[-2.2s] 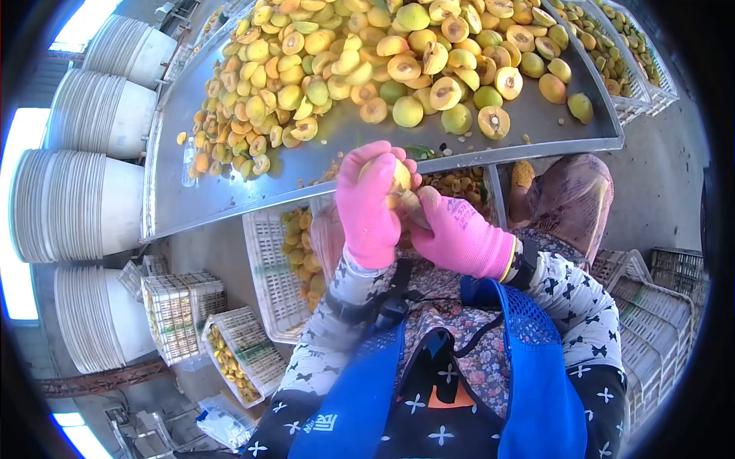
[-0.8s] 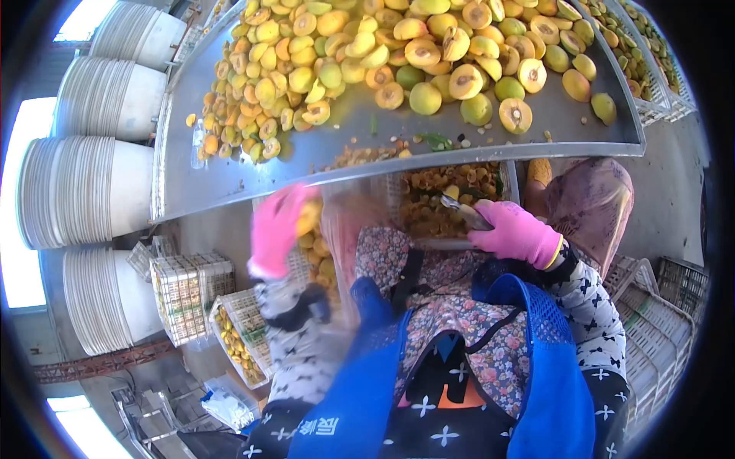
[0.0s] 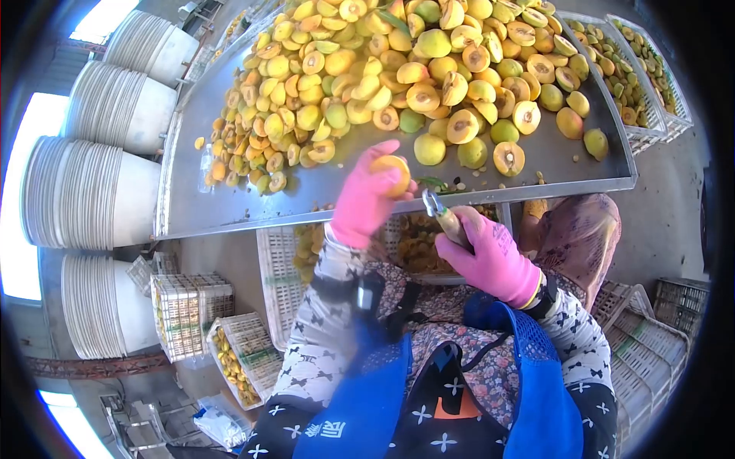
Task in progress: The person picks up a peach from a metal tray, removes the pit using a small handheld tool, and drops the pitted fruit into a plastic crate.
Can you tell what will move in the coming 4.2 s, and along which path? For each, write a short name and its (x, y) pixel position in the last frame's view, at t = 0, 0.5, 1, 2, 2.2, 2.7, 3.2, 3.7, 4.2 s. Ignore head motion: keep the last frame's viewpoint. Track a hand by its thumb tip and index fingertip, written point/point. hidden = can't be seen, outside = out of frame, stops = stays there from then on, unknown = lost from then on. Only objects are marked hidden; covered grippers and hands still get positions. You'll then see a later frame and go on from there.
small pitting tool: (446, 218) (439, 222) (430, 250) (450, 238) (454, 235) (459, 229) (472, 223) (489, 203) (496, 185)
yellow peach half: (390, 176) (410, 212) (417, 220) (356, 234) (361, 249) hidden hidden hidden hidden
left hand: (394, 173)/(398, 153) (432, 218)/(422, 178) (405, 192)/(416, 182) (353, 226)/(361, 201) (364, 247)/(365, 220) (327, 147)/(327, 147) (401, 177)/(400, 169) (439, 156)/(415, 147) (434, 163)/(417, 141)
right hand: (443, 243)/(451, 219) (444, 239)/(453, 225) (429, 276)/(432, 261) (451, 262)/(455, 256) (455, 259)/(457, 253) (457, 252)/(460, 246) (468, 245)/(467, 238) (483, 229)/(482, 222) (484, 205)/(481, 198)

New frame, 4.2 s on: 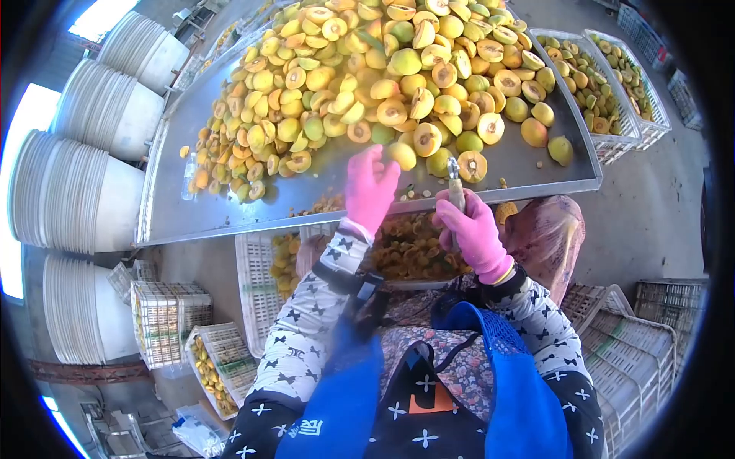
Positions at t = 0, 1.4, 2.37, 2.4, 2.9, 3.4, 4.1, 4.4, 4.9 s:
small pitting tool: (455, 188) (410, 220) (418, 211) (413, 214) (406, 222) (396, 240) (388, 276) (438, 253) (450, 228)
pale yellow peach half: (400, 157) (391, 214) (369, 197) (372, 200) (380, 219) (379, 212) (392, 223) (258, 249) hidden
left hand: (399, 170)/(384, 151) (384, 200)/(392, 184) (346, 196)/(369, 162) (346, 195)/(371, 163) (369, 196)/(378, 182) (358, 187)/(377, 183) (380, 185)/(404, 201) (264, 231)/(258, 222) (367, 130)/(352, 138)
right hand: (444, 206)/(442, 201) (415, 241)/(421, 218) (415, 227)/(422, 206) (412, 231)/(420, 209) (417, 240)/(420, 219) (392, 267)/(399, 244) (392, 301)/(393, 297) (438, 268)/(447, 257) (452, 246)/(459, 231)

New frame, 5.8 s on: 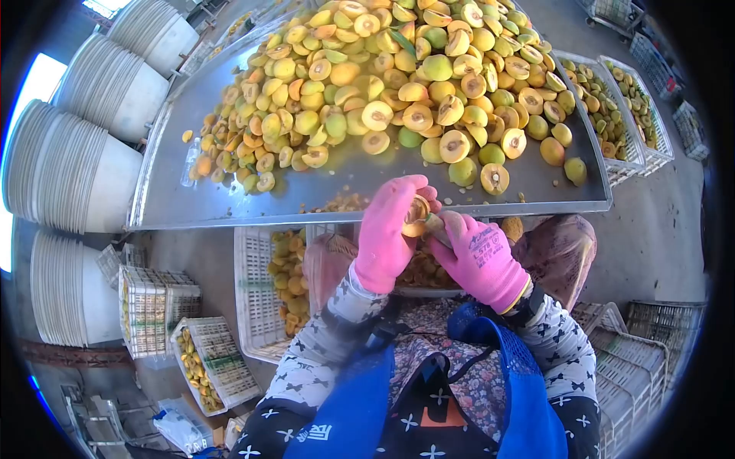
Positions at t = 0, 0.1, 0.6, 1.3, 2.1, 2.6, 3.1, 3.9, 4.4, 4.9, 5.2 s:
small pitting tool: (434, 224) (435, 227) (423, 247) (429, 262) (454, 252) (509, 205) (473, 191) (435, 221) (426, 241) (426, 256) (426, 269)
orange peach half: (415, 215) (417, 221) (410, 221) (421, 233) (318, 243) hidden hidden hidden hidden hidden hidden
large yellow peach half: (455, 146) (455, 146) (455, 146) (455, 146) (455, 146) (473, 151) (443, 201) (409, 210) (415, 210) (416, 224) (361, 228)
left hand: (418, 198)/(424, 181) (413, 197)/(423, 182) (389, 183)/(420, 192) (406, 185)/(438, 219) (300, 195)/(294, 186) (480, 165)/(461, 145) (430, 184)/(448, 166) (388, 189)/(411, 170) (393, 187)/(408, 177) (401, 181)/(434, 206) (355, 211)/(365, 212)
right hand: (438, 242)/(441, 223) (440, 244)/(443, 226) (417, 272)/(427, 255) (425, 287)/(422, 295) (456, 270)/(462, 262) (498, 223)/(494, 215) (456, 206)/(463, 194) (435, 243)/(445, 218) (419, 269)/(430, 253) (419, 288)/(416, 289) (430, 294)/(433, 287)

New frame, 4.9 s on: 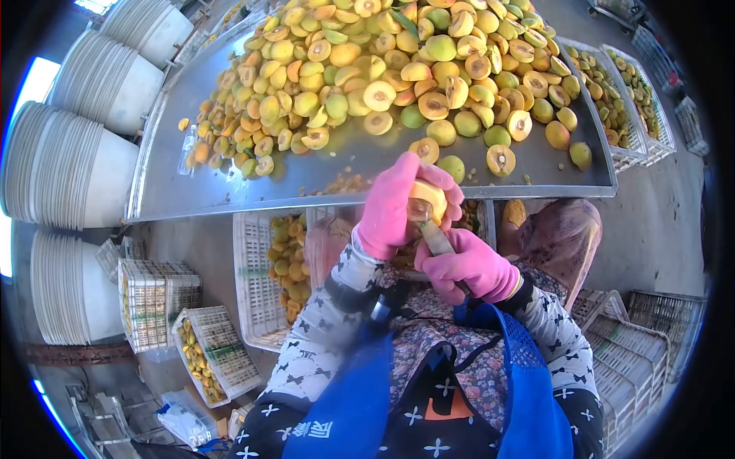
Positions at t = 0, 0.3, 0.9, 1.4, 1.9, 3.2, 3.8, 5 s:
small pitting tool: (435, 238) (434, 252) (483, 231) (449, 191) (439, 228) (457, 239) (439, 194) (427, 222)
large yellow peach half: (426, 203) (366, 209) hidden hidden hidden hidden hidden hidden
yellow-orange peach half: (424, 151) (424, 151) (438, 143) (430, 171) (432, 202) hidden hidden hidden
yellow peach half: (378, 122) (378, 122) (378, 122) (378, 122) (378, 122) hidden (413, 188) (410, 198)
left hand: (410, 158)/(444, 185) (360, 191)/(370, 193) (441, 156)/(425, 134) (432, 167)/(430, 139) (421, 171)/(433, 168) (390, 120)/(368, 125) (409, 177)/(410, 162) (383, 161)/(412, 162)
right hand: (430, 271)/(425, 272) (439, 278)/(441, 271) (486, 248)/(489, 231) (449, 214)/(455, 184) (435, 251)/(435, 230) (458, 258)/(468, 249) (431, 219)/(438, 201) (423, 246)/(428, 229)

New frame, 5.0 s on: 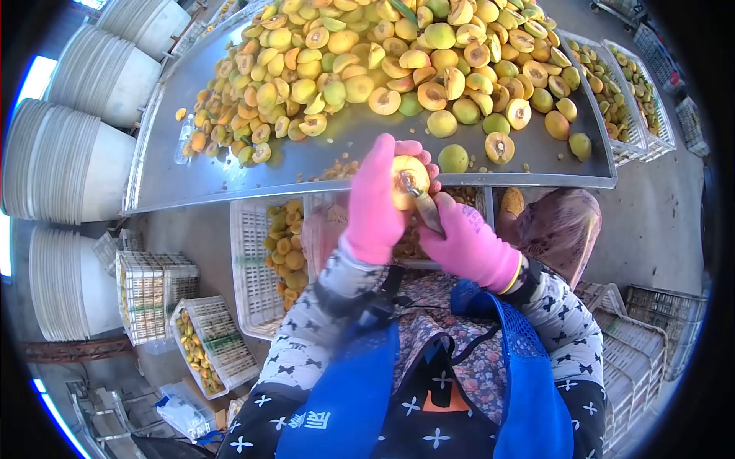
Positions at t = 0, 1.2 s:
small pitting tool: (425, 207) (431, 237)
yellow peach half: (408, 181) (420, 206)
left hand: (380, 143)/(410, 146) (421, 162)/(439, 189)
right hand: (420, 231)/(426, 214) (431, 270)/(426, 274)

